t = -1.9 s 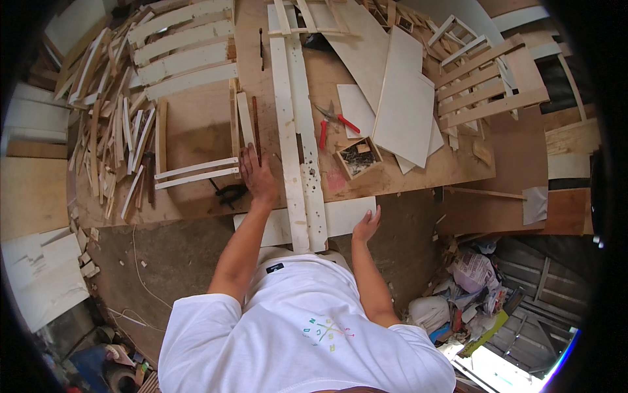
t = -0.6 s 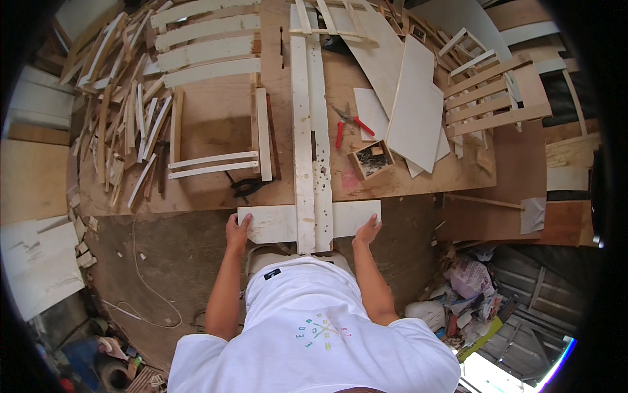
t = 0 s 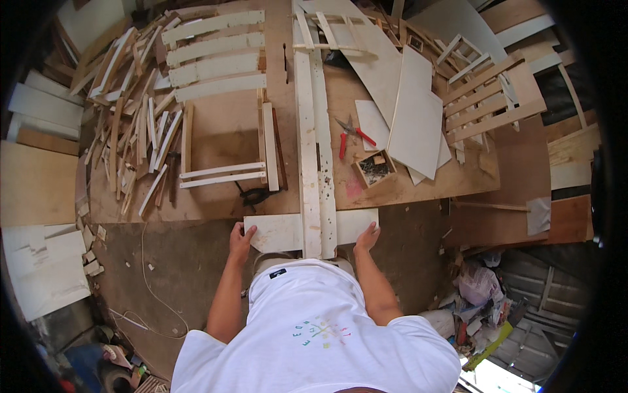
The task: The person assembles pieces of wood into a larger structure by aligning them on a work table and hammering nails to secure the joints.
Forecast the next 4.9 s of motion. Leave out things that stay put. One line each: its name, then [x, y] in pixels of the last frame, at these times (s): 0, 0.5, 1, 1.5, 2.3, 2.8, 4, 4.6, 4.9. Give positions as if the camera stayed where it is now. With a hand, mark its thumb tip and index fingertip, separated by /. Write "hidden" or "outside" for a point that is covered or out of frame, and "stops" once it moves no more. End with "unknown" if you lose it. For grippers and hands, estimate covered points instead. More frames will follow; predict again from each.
long white T-shaped wooden guide: [315, 145] [313, 135] [300, 136] [305, 130] [311, 121] [311, 124] [319, 125] [310, 126] [307, 125]
left hand: [255, 226]/[251, 227] [253, 234]/[249, 229] [248, 239]/[246, 232] [247, 219]/[247, 224] [255, 221]/[248, 223] [250, 215]/[248, 217] [263, 224]/[259, 229] [261, 220]/[256, 226] [260, 220]/[257, 231]
right hand: [374, 222]/[379, 227] [370, 225]/[365, 224] [367, 222]/[364, 221] [316, 200]/[334, 183] [299, 174]/[321, 164] [299, 171]/[320, 161] [307, 182]/[327, 172] [302, 177]/[321, 167] [298, 178]/[317, 164]

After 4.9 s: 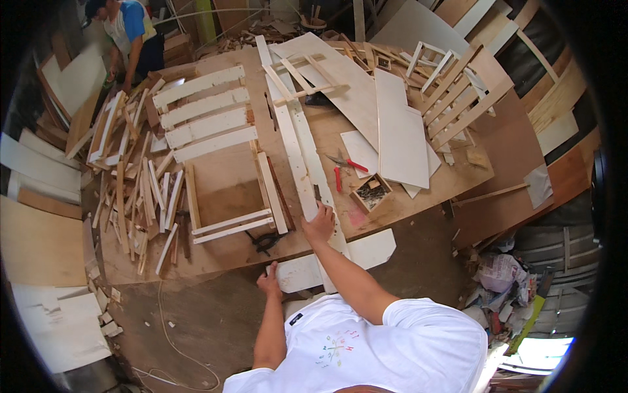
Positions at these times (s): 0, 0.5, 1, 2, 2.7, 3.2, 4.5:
long white T-shaped wooden guide: [303, 167] [311, 180] [318, 181] [315, 179] [315, 178] [314, 182] [316, 184]
right hand: [304, 217]/[319, 201] [373, 243]/[389, 242] [393, 244]/[385, 251] [390, 243]/[383, 253] stops

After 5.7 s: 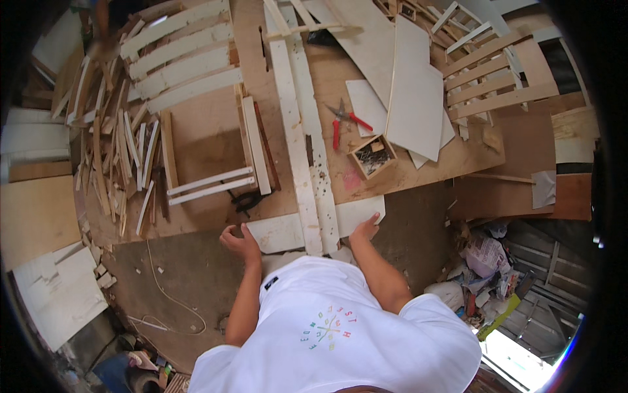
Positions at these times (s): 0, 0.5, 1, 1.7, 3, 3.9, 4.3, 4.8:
long white T-shaped wooden guide: [302, 133] [298, 125] [291, 111] [294, 123] [300, 107] [301, 117] stops
left hand: [245, 223]/[239, 227] [303, 139]/[288, 123] [302, 150]/[287, 134] [300, 145]/[286, 126] [311, 148]/[292, 128] [303, 165]/[287, 145] [254, 225]/[245, 228] [249, 223]/[255, 223]
right hand: [379, 212]/[370, 222] [374, 215]/[388, 213] [296, 70]/[306, 56] [322, 171]/[325, 159] [311, 100]/[319, 90] [344, 205]/[363, 194] [380, 210]/[373, 209] [407, 215]/[397, 210]

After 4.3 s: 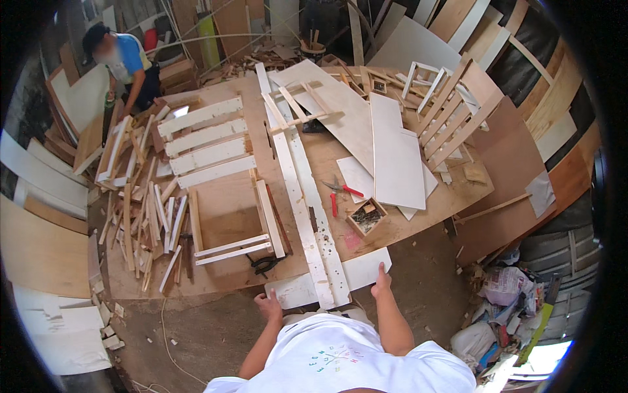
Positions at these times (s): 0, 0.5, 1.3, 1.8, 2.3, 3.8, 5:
long white T-shaped wooden guide: [302, 195] [302, 191] [308, 205] [304, 214] [290, 214] [273, 187] [273, 187]
red-handled snips: [339, 191] [339, 191] [339, 191] [339, 191] [339, 191] [331, 194] [323, 95]
left hand: [269, 290]/[261, 295] [265, 290]/[270, 291] [313, 291]/[312, 285] [294, 316]/[293, 305] [262, 320]/[268, 315] [316, 223]/[312, 220] [313, 184]/[309, 175]
right hand: [381, 263]/[375, 265] [402, 256]/[394, 255] [351, 293]/[364, 282] [320, 321]/[313, 297] [317, 310]/[313, 291] [328, 212]/[337, 190] [309, 109]/[315, 99]

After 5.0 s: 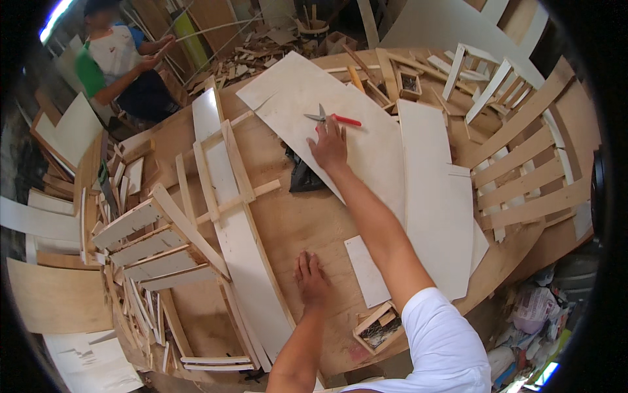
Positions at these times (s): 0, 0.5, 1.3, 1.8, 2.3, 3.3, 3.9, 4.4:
long white T-shaped wooden guide: [247, 270] [247, 270] [247, 270] [247, 270] [247, 270] [286, 299] [283, 297] [289, 280]
red-handled snips: [332, 119] [313, 144] [313, 144] hidden hidden hidden hidden hidden
hammer: [178, 351] [178, 351] [178, 351] [177, 338] outside [312, 384] [333, 383] [329, 391]
left hand: [320, 268]/[314, 255] [308, 274]/[308, 264] outside outside [210, 392]/[215, 389] outside outside/[259, 391] [270, 384]/[266, 376]
right hand: [312, 139]/[322, 122] [336, 349]/[341, 334] [213, 385]/[212, 373] [180, 336]/[185, 329] outside [312, 381]/[318, 378] [330, 382]/[328, 379] [330, 391]/[335, 388]

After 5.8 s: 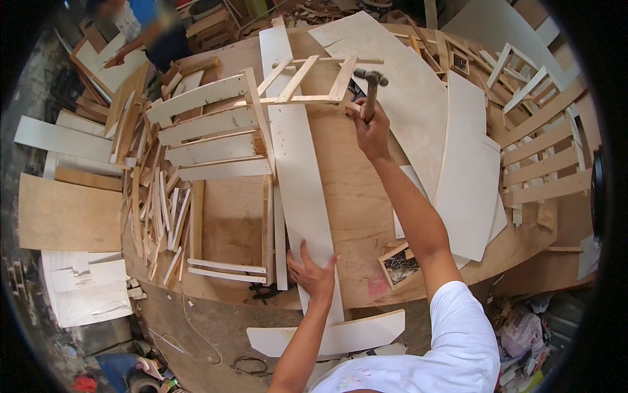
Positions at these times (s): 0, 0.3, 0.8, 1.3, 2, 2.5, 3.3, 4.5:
long white T-shaped wooden guide: [301, 192] [304, 185] [295, 174] [292, 175] [287, 168] [290, 161] [283, 161] [284, 212]
hammer: [370, 96] [330, 83] [389, 136] [305, 93] [295, 99] [295, 93] [293, 108] [352, 214]
small ladder-like wooden frame: [302, 81] [302, 64] [383, 88] [384, 97] stops
left hand: [337, 257]/[302, 243] [337, 258]/[304, 244] [339, 260]/[308, 244] [341, 258]/[323, 240] [340, 259]/[325, 244] [340, 260]/[326, 244] [342, 255]/[328, 240] [339, 248]/[325, 233]
right hand: [350, 109]/[358, 113] [332, 88]/[342, 91] [392, 137]/[399, 139] [308, 105]/[312, 107] [300, 102]/[307, 111] [299, 101]/[307, 111] [299, 116]/[308, 120] [353, 249]/[358, 232]

